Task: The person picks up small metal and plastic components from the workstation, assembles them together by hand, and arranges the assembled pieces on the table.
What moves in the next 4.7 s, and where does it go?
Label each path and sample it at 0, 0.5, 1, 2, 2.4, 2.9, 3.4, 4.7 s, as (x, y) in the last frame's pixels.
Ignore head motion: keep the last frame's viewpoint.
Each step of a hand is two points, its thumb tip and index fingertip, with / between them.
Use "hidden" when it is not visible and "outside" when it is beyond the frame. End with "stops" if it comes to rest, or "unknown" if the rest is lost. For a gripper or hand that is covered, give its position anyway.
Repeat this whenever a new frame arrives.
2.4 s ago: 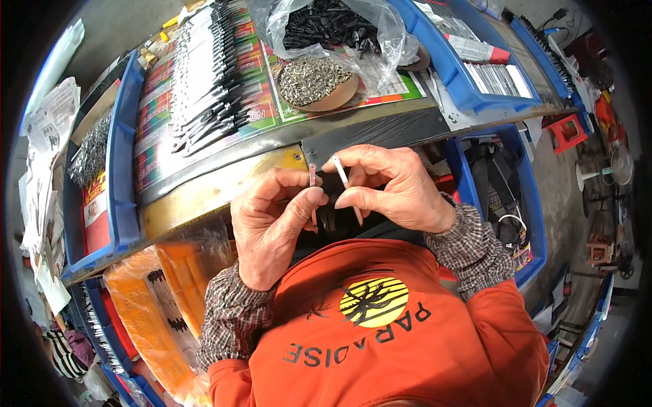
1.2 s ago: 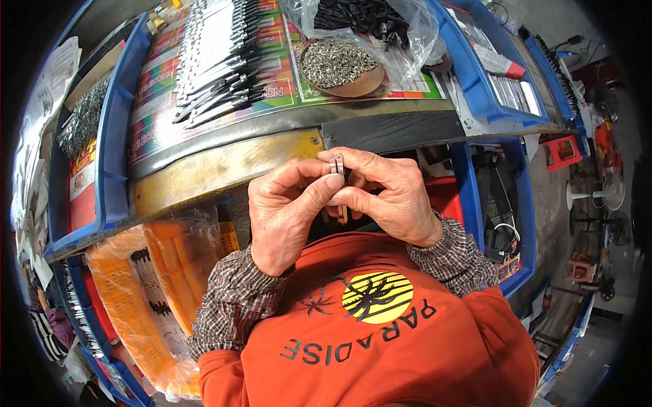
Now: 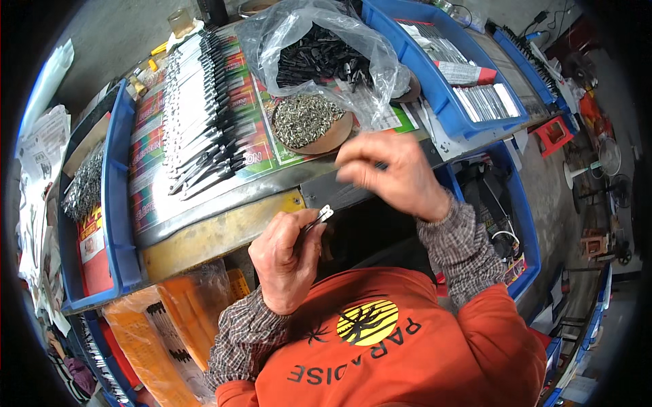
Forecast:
flat silver metal leg: (312, 223) (298, 222) (297, 226) (317, 243) (320, 248) hidden hidden hidden
pointed silver metal leg: (314, 226) (300, 225) (300, 229) (319, 246) (322, 249) hidden hidden hidden
black plastic hinge head: hidden hidden hidden (341, 220) (333, 232) (334, 250) (341, 257) (341, 257)
left hand: (317, 226)/(315, 215) (299, 228)/(297, 219) (300, 231)/(297, 221) (317, 248)/(316, 238) (319, 252)/(319, 242) (324, 259)/(324, 253) (328, 269)/(327, 263) (327, 264)/(326, 258)
right hand: (344, 172)/(343, 160) (352, 84)/(356, 84) (350, 83)/(350, 80) (346, 223)/(337, 208) (337, 232)/(332, 224) (338, 247)/(334, 242) (344, 265)/(338, 251) (342, 261)/(338, 252)

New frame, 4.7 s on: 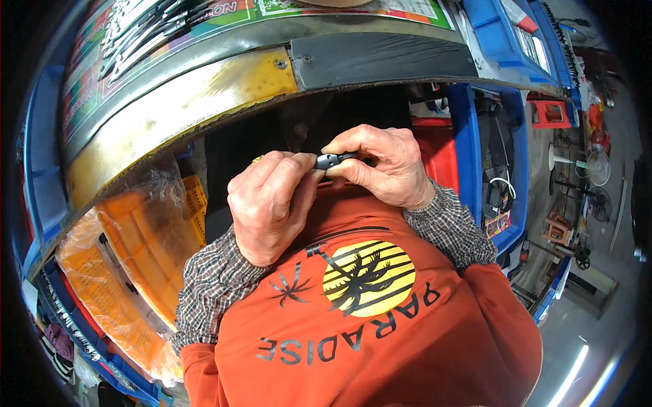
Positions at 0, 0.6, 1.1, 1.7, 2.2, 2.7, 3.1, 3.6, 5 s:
black plastic hinge head: (331, 160) (331, 150) (306, 120) (278, 115) (283, 115) (295, 122) (295, 134) (291, 137) (296, 95)
left hand: (308, 169)/(310, 159) (306, 161)/(310, 149) (283, 142)/(281, 124) (254, 138)/(252, 119) (258, 138)/(257, 122) (274, 144)/(272, 129) (285, 153)/(279, 134) (283, 154)/(283, 133) (273, 117)/(273, 93)
right hand: (332, 166)/(329, 152) (332, 157)/(330, 141) (359, 39)/(361, 15) (327, 24)/outside (340, 16)/(349, 4) (320, 86)/(324, 77) (304, 122)/(307, 112) (303, 132)/(305, 115) (340, 15)/outside

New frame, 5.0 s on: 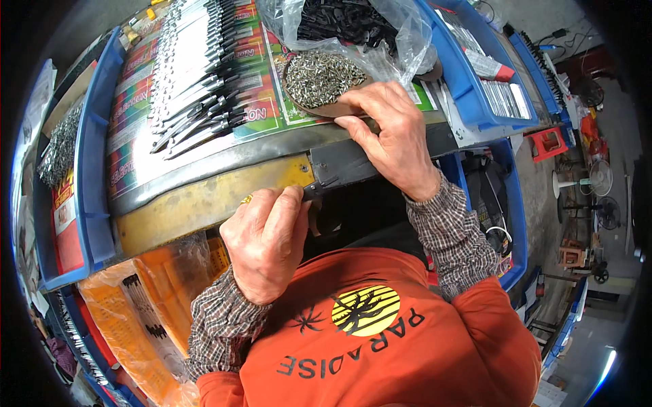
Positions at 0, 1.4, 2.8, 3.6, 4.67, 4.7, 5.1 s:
black plastic hinge head: (315, 190) (303, 197) (309, 205) (317, 210) (318, 212) (318, 212) (228, 152)
small silver rivet: hidden (334, 130) (312, 207) (319, 214) hidden hidden hidden
left hand: (298, 206)/(299, 191) (287, 214)/(284, 204) (300, 221)/(301, 208) (304, 224)/(302, 216) (308, 224)/(309, 217) (308, 224)/(309, 217) (216, 166)/(216, 154)
right hand: (343, 118)/(345, 100) (340, 130)/(339, 123) (325, 214)/(321, 206) (326, 211)/(316, 200) (317, 200)/(318, 208) (316, 200)/(317, 207) (324, 193)/(322, 173)

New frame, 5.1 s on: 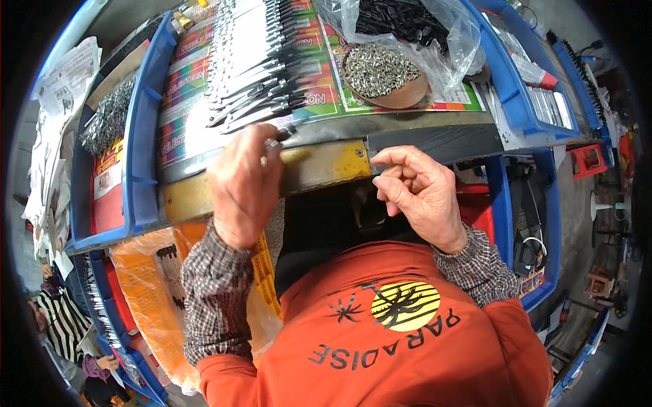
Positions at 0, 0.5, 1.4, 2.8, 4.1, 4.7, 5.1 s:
flat silver metal leg: (269, 146) (257, 130) (239, 105) hidden hidden hidden hidden
pointed silver metal leg: (272, 149) (263, 132) (248, 106) hidden hidden hidden hidden
black plastic hinge head: (284, 133) (285, 121) (290, 84) hidden hidden hidden hidden
flat silver metal leg: hidden hidden hidden hidden (249, 147) (316, 177) (372, 194)
left hand: (273, 144)/(274, 133) (266, 128)/(270, 118) (113, 159)/(113, 157) (93, 159)/(89, 151) (249, 159)/(249, 148) (316, 172)/(316, 164) (375, 192)/(375, 178)
right hand: (375, 180)/(375, 160) (372, 183)/(372, 170) (386, 176)/(382, 168) (515, 127)/(516, 124) (520, 85)/(524, 78) (497, 117)/(504, 112) (431, 191)/(424, 180)

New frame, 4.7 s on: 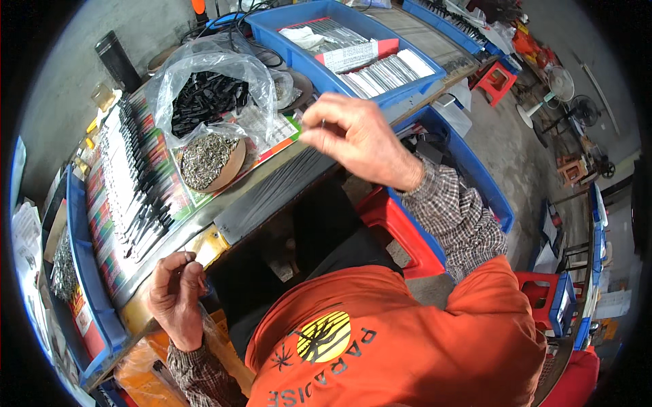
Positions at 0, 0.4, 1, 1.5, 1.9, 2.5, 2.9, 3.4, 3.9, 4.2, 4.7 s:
flat silver metal leg: (194, 267) (230, 262) (249, 266) (248, 264) (248, 263) (249, 263) (250, 264) (249, 265) (258, 292) (246, 258) (236, 256)
pointed silver metal leg: hidden (281, 230) (261, 260) (260, 265) (259, 266) (259, 265) (259, 265) (256, 266) (262, 292) (249, 260) (239, 258)
left hand: (193, 263)/(189, 258) (231, 260)/(227, 249) (248, 260)/(249, 252) (246, 262)/(248, 254) (246, 264)/(250, 254) (246, 264)/(250, 254) (247, 263)/(250, 254) (244, 261)/(247, 253) (260, 282)/(265, 278) (257, 264)/(248, 255) (241, 260)/(234, 252)
right hand: (304, 135)/(309, 125) (274, 236)/(268, 229) (259, 266)/(240, 241) (259, 268)/(238, 241) (259, 268)/(237, 244) (257, 269)/(236, 241) (257, 269)/(236, 241) (254, 268)/(234, 240) (262, 275)/(257, 269) (254, 252)/(248, 245) (243, 158)/(240, 152)

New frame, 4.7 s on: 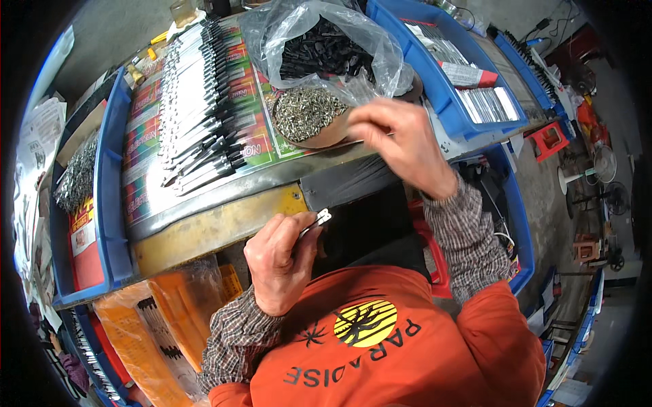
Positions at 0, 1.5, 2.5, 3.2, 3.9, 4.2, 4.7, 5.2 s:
flat silver metal leg: (310, 225) (310, 233) (319, 249) (324, 260) hidden hidden hidden hidden
pointed silver metal leg: (312, 228) (312, 235) (321, 251) (325, 262) hidden hidden hidden hidden
black plastic hinge head: hidden (354, 187) (341, 230) (339, 249) (343, 260) (342, 261) (337, 250) (316, 228)
left hand: (312, 231)/(311, 220) (310, 238)/(310, 227) (320, 254)/(321, 244) (325, 262)/(325, 253) (331, 269)/(329, 262) (328, 270)/(327, 262) (324, 259)/(324, 250) (301, 241)/(300, 229)
right hand: (355, 128)/(353, 120) (358, 190)/(348, 179) (346, 234)/(335, 225) (342, 253)/(332, 242) (344, 266)/(338, 254) (343, 266)/(338, 255) (339, 258)/(335, 241) (348, 151)/(347, 132)

